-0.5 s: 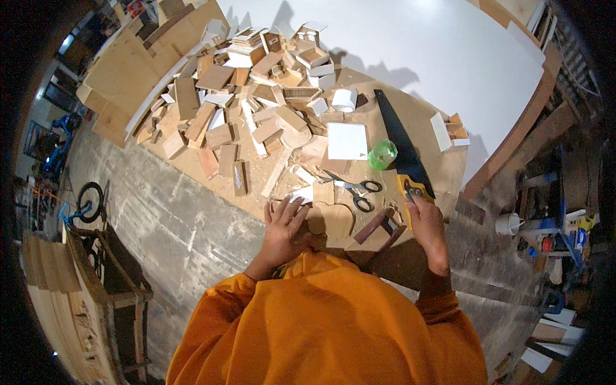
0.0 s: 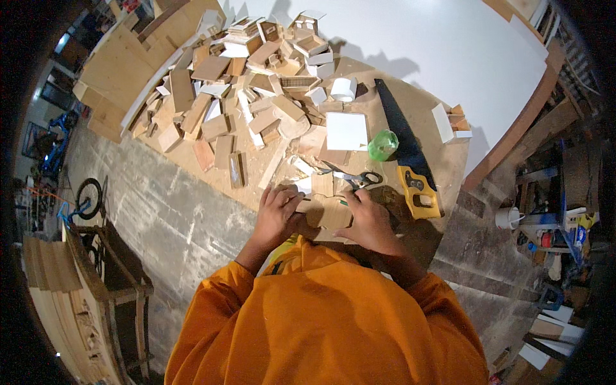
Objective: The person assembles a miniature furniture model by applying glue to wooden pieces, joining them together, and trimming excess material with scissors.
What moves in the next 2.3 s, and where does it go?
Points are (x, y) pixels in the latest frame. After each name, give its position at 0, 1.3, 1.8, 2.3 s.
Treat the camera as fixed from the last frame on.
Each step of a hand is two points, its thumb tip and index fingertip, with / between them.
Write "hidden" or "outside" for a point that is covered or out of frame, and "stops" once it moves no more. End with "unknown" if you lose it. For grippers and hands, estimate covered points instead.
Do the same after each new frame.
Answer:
green pencil: (345, 202) (351, 200) (372, 201) hidden
left hand: (299, 216)/(301, 195) (310, 235)/(319, 210) (315, 234)/(321, 213) (309, 215)/(311, 198)
right hand: (340, 231)/(348, 196) (350, 212)/(350, 198) (362, 206)/(365, 191) (345, 198)/(340, 194)

